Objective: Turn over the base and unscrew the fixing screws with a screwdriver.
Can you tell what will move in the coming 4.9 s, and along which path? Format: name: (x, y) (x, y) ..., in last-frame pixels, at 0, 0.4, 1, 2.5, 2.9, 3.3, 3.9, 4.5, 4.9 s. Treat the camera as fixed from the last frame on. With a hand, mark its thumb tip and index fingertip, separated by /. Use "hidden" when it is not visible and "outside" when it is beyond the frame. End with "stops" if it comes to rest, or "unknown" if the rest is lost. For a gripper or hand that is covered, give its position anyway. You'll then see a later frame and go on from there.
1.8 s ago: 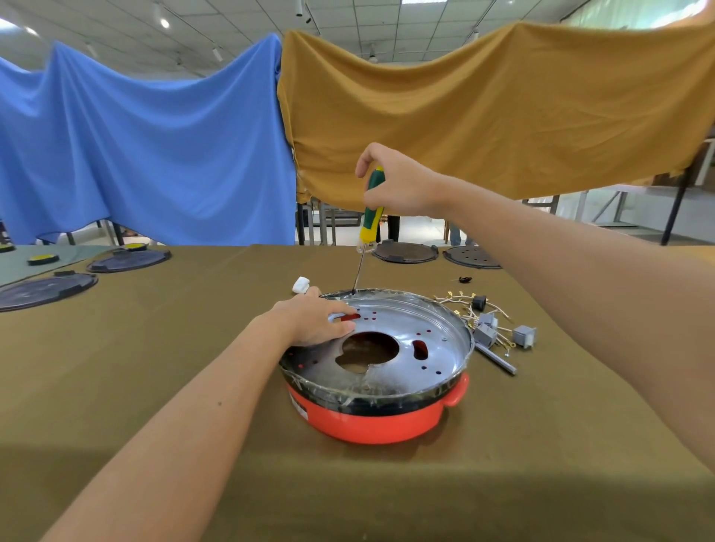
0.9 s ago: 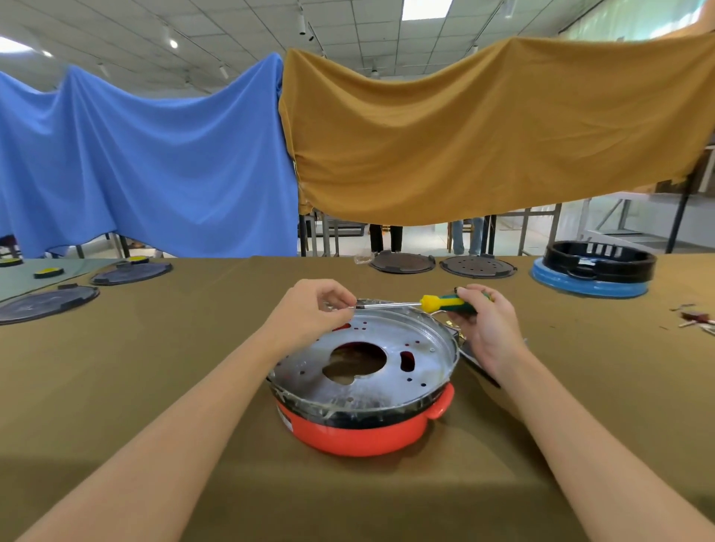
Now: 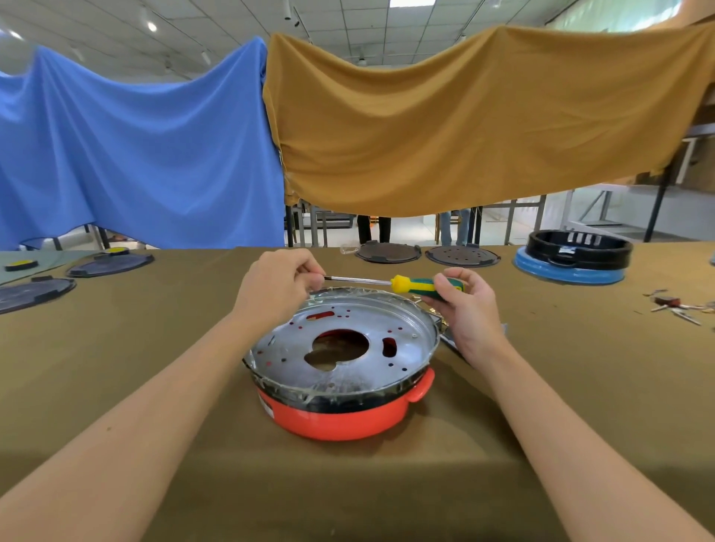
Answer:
green and yellow screwdriver: (402, 284) (428, 259) (451, 266) (505, 313) (463, 317) (452, 271) (425, 283) (407, 288) (414, 297)
round red appliance base with metal plate: (342, 362) (342, 362) (342, 362) (342, 362) (339, 362) (343, 348) (345, 375) (359, 382) (359, 382)
small metal screw: (325, 278) (336, 281) (353, 286) hidden hidden hidden (490, 362) stops
left hand: (315, 273)/(321, 283) (298, 266)/(302, 271) (349, 294)/(361, 283) (371, 352)/(356, 335) (249, 330)/(269, 322) (251, 340)/(258, 350) (246, 350)/(259, 364) (342, 337)/(345, 323) (343, 335)/(352, 322)
right hand: (435, 276)/(439, 274) (459, 270)/(463, 274) (417, 284)/(432, 283) (500, 354)/(502, 344) (432, 335)/(441, 345) (425, 305)/(445, 295) (425, 328)/(430, 303) (412, 301)/(410, 281) (412, 298)/(413, 294)

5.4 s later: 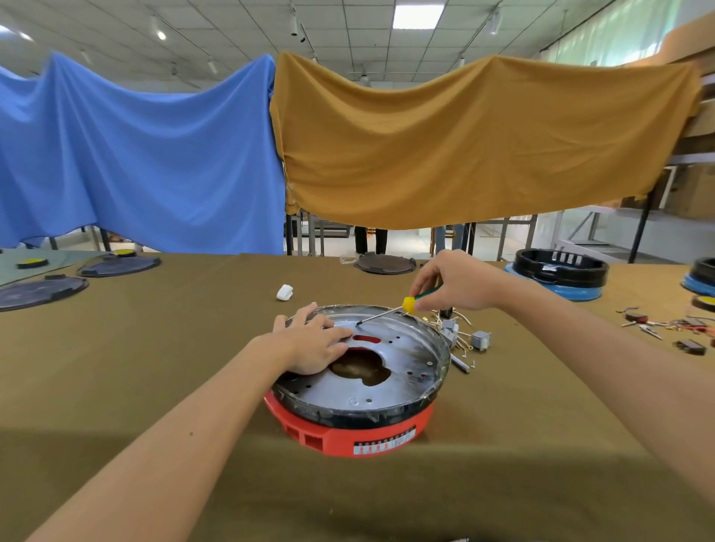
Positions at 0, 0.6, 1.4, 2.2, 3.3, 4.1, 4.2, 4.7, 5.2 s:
green and yellow screwdriver: (409, 304) (392, 285) (386, 273) (370, 262) stops
right hand: (408, 305)/(411, 300) (400, 271)/(389, 279) (391, 252)/(391, 253) (353, 218)/(380, 221) (380, 230)/(367, 234) (351, 222)/(371, 219) (351, 224)/(361, 222) (346, 217)/(363, 219) (356, 224)/(372, 222)

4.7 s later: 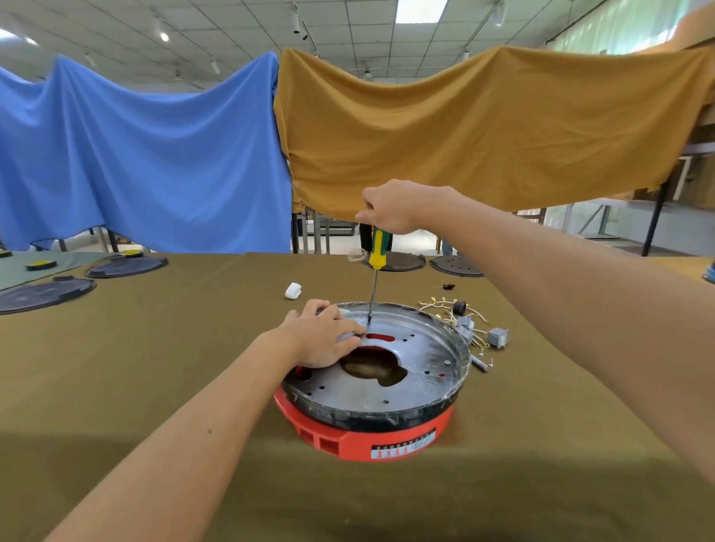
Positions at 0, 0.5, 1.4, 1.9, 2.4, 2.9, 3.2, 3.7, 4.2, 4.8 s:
right hand: (356, 212)/(373, 214) (366, 218)/(383, 216) (360, 225)/(366, 216) (357, 218)/(373, 212) (361, 214)/(379, 210) (361, 222)/(376, 213) (368, 225)/(365, 211) (368, 225)/(367, 211) (363, 220)/(372, 209) (370, 224)/(365, 207)

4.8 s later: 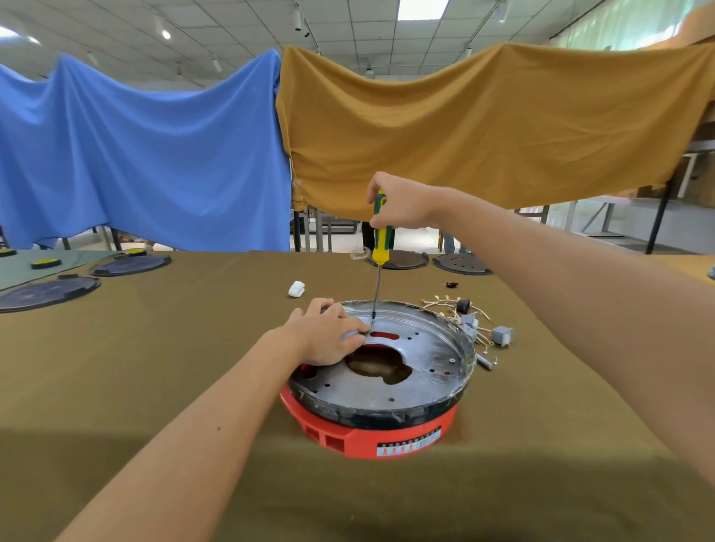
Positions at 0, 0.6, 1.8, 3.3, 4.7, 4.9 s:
green and yellow screwdriver: (381, 255) (380, 254) (384, 255) (381, 254) (391, 248) (393, 247)
left hand: (362, 333)/(371, 324) (363, 333)/(371, 326) (363, 332)/(371, 324) (363, 333)/(371, 325) (368, 332)/(366, 323) (365, 325)/(360, 308)
right hand: (374, 222)/(369, 205) (383, 224)/(367, 205) (359, 216)/(376, 212) (370, 224)/(368, 205) (397, 220)/(384, 197) (404, 216)/(395, 192)

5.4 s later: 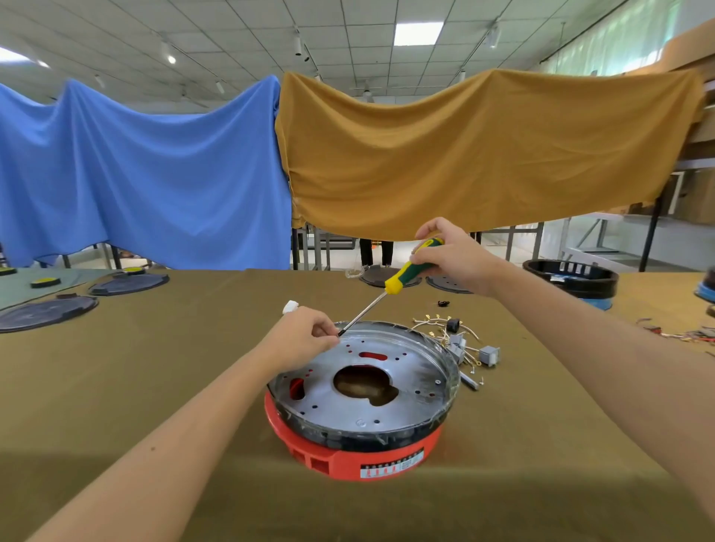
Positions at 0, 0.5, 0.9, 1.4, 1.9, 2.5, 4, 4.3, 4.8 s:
green and yellow screwdriver: (394, 285) (406, 314) (402, 308) (379, 301) (406, 301) (423, 288) (430, 316) (430, 319) (420, 306)
round red appliance base with metal plate: (363, 400) (363, 400) (363, 400) (363, 400) (363, 400) (363, 400) (329, 388) (338, 387) (348, 400)
left hand: (339, 336)/(339, 337) (322, 349)/(325, 355) (337, 341)/(335, 342) (360, 316)/(369, 327) (363, 324)/(377, 321) (375, 332)/(380, 342) (259, 382)/(243, 385) (250, 373)/(261, 380) (294, 346)/(292, 323)
right hand: (411, 258)/(415, 240) (431, 300)/(436, 287) (431, 293)/(432, 301) (395, 304)/(376, 312) (368, 333)/(386, 330) (395, 321)/(404, 319) (399, 342)/(415, 341) (415, 357)/(419, 350) (415, 322)/(427, 321)

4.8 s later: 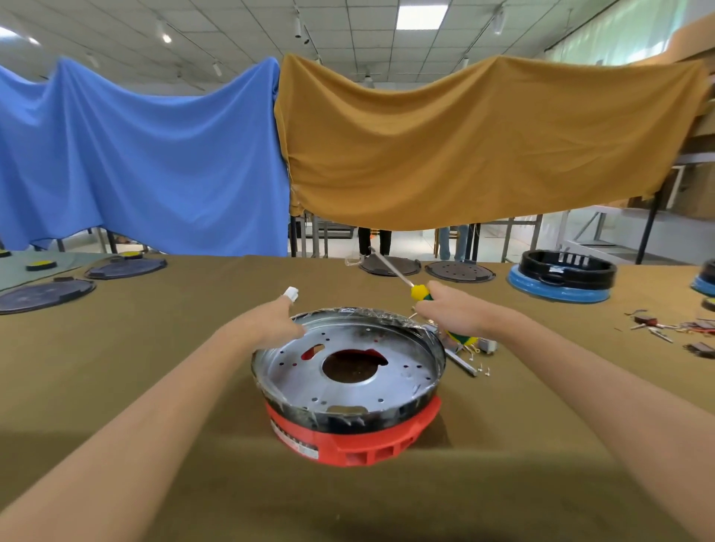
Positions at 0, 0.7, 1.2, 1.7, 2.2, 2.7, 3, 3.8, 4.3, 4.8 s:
green and yellow screwdriver: (421, 293) (397, 307) (393, 309) (383, 294) (361, 279) (365, 275) (367, 275) (349, 266) stops
left hand: (295, 331)/(292, 308) (332, 341)/(335, 325) (331, 341)/(336, 326) (331, 342)/(337, 328) (331, 341)/(336, 329) (330, 341)/(336, 331) stops
right hand: (416, 309)/(428, 307) (398, 306)/(400, 304) (394, 307)/(396, 304) (384, 292)/(387, 289) (366, 263)/(367, 267) (369, 254)/(368, 258) (371, 253)/(371, 258) (328, 222)/(357, 225) (327, 235)/(344, 222) (331, 237)/(348, 228)

